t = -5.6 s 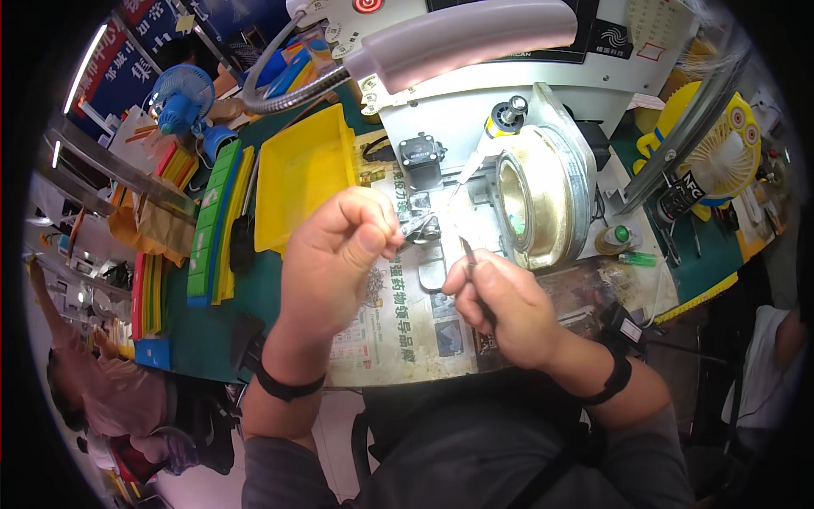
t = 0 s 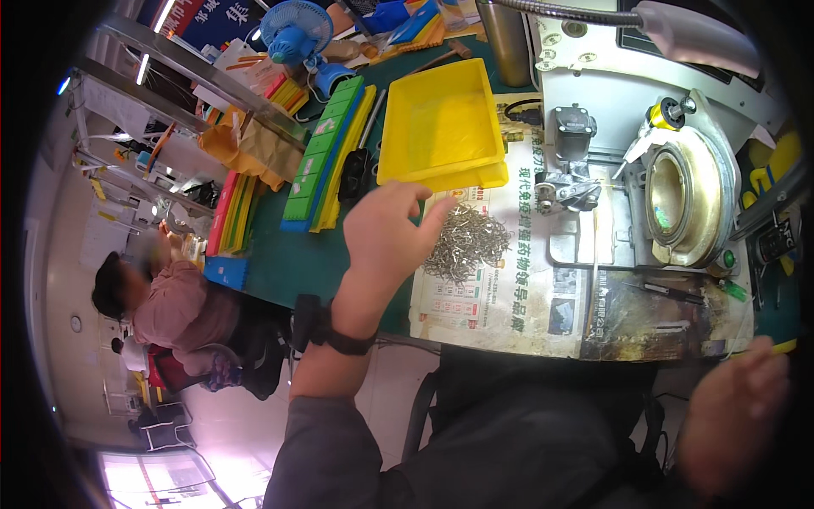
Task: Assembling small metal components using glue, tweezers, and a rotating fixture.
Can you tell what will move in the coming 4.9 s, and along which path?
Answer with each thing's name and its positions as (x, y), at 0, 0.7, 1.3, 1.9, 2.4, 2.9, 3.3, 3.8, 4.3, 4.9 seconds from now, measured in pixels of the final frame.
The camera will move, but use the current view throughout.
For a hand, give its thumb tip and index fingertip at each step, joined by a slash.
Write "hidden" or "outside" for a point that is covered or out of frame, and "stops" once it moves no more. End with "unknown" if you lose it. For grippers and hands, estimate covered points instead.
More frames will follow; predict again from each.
small metal hook with thin line: hidden hidden hidden hidden hidden hidden hidden hidden (592, 185) (633, 275)
left hand: (439, 197)/(427, 189) (414, 142)/(393, 122) outside outside (390, 212)/(413, 193) (457, 190)/(445, 193) (411, 110)/(402, 104) (531, 215)/(523, 216) (535, 216)/(525, 210) (470, 177)/(464, 173)
right hand: (711, 500)/(748, 437) (644, 381)/(657, 374) (656, 316)/(660, 318) (646, 316)/(653, 317) (646, 319)/(653, 320) (645, 313)/(653, 316) (641, 315)/(648, 316) (567, 254)/(572, 234) (592, 180)/(582, 188) (616, 291)/(608, 301)

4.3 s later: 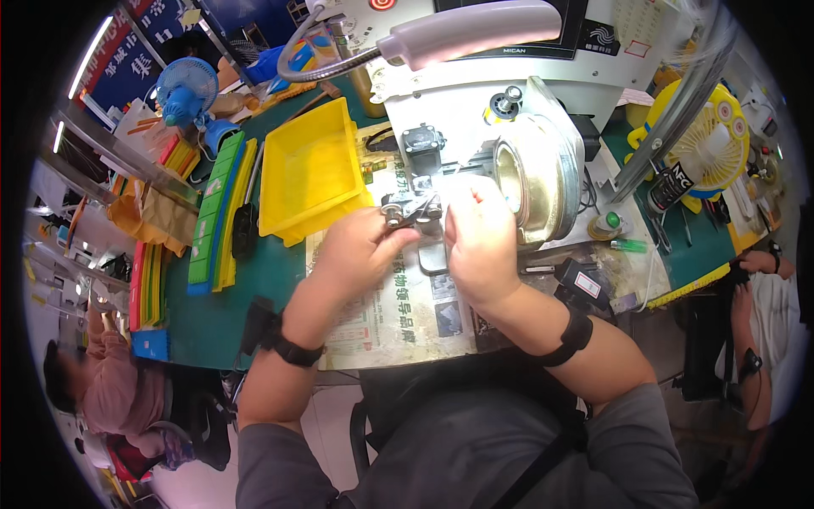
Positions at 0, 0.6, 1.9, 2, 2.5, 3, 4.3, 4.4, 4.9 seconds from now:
translucent white glue bottle: (703, 140) (703, 140) (703, 140) (703, 140) (703, 140) (703, 140) (561, 253) (560, 254) (708, 234)
small metal hook with thin line: (448, 193) (503, 264) (462, 272) (465, 271) (470, 283) (442, 287) (476, 274) stops
left hand: (406, 234)/(397, 230) (338, 211)/(334, 209) (449, 289)/(444, 270) (455, 289)/(451, 278) (462, 287)/(456, 281) (436, 283)/(429, 279) (465, 277)/(455, 270) (465, 277)/(456, 270) (470, 283)/(462, 271)
right hand: (446, 188)/(439, 198) (488, 283)/(485, 293) (473, 273)/(469, 274) (475, 277)/(470, 276) (483, 285)/(485, 275) (658, 204)/(654, 200) (544, 275)/(563, 233) (545, 274)/(562, 234) (724, 263)/(722, 222)

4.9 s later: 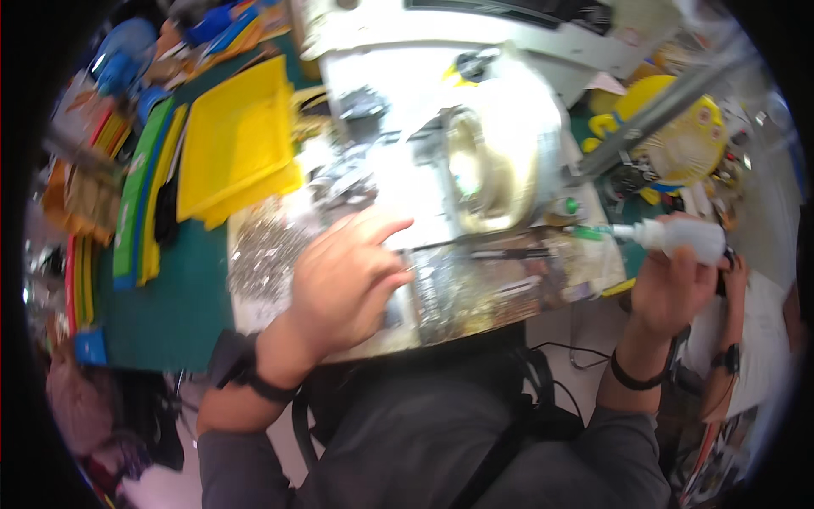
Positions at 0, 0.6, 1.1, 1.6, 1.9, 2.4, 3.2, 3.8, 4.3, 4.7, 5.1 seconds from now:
slim black utility knife: (511, 253) (511, 253) (511, 253) (511, 253) (505, 264) (529, 246) (495, 276) (547, 260) (519, 264) stops
translucent white glue bottle: (678, 238) (695, 136) (676, 142) stops
small metal hook with thin line: (412, 270) (383, 274) (394, 272) (403, 273) (405, 273) (406, 275) (408, 277) (414, 295) (398, 295) (375, 297) (421, 294)
left hand: (405, 276)/(396, 264) (374, 271)/(360, 270) (389, 273)/(378, 265) (396, 276)/(386, 266) (401, 277)/(388, 265) (403, 280)/(390, 267) (404, 285)/(392, 272) (413, 298)/(399, 284) (393, 286)/(377, 280) (361, 299)/(356, 302) (411, 302)/(402, 298)
right hand: (689, 266)/(689, 225) (705, 136)/(706, 137) (545, 267)/(548, 249) (551, 267)/(558, 256) (545, 268)/(551, 253) (547, 248)/(538, 240) (536, 310)/(522, 266) (610, 235)/(589, 213) (630, 180)/(617, 173) (652, 186)/(644, 163) (500, 308)/(515, 303)

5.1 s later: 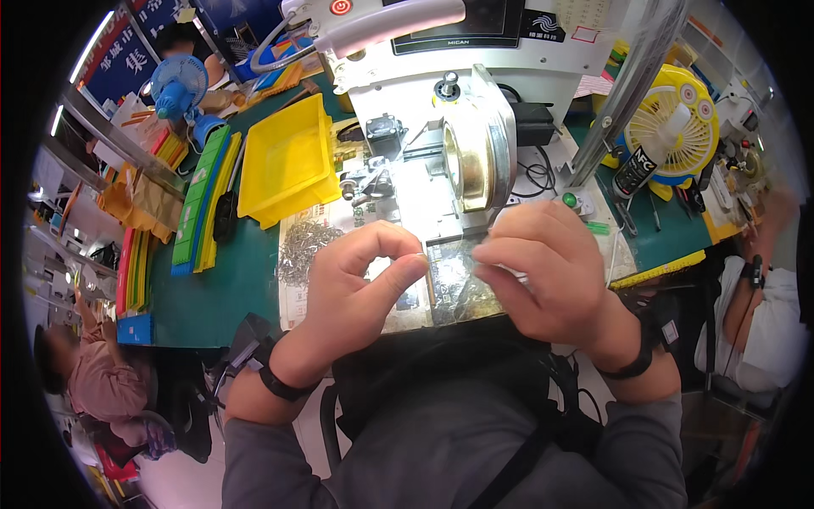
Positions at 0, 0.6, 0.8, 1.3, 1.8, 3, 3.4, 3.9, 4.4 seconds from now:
small metal hook with thin line: (427, 257) (401, 262) (423, 255) (423, 260) hidden hidden hidden hidden hidden
left hand: (418, 262)/(412, 261) (388, 268)/(392, 259) (408, 260)/(410, 251) (410, 265)/(413, 258) (454, 303)/(475, 299) (309, 353)/(335, 355) (420, 175)/(434, 161) (256, 233)/(267, 226) (231, 271)/(251, 267)
right hand: (487, 263)/(491, 249) (684, 20)/(675, 34) unknown

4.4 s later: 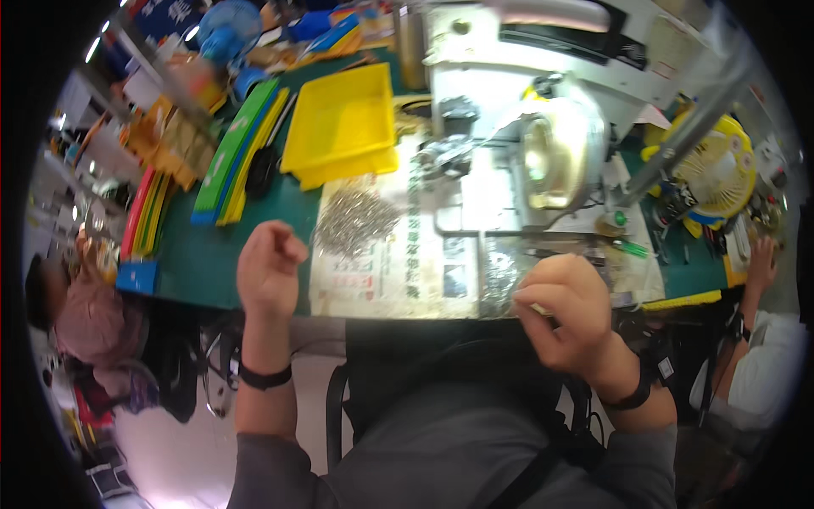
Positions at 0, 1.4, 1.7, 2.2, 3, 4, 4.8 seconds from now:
left hand: (262, 230)/(284, 230) (311, 340)/(309, 333) (348, 395)/(336, 371) (347, 398)/(339, 387) (331, 361)/(326, 358) (322, 241)/(328, 233) (326, 248)/(330, 241)
right hand: (521, 303)/(526, 295) (574, 333)/(577, 327) (593, 371)/(590, 380) (575, 383)/(569, 396) (564, 359)/(570, 376) (391, 312)/(395, 293) (397, 270)/(407, 266)

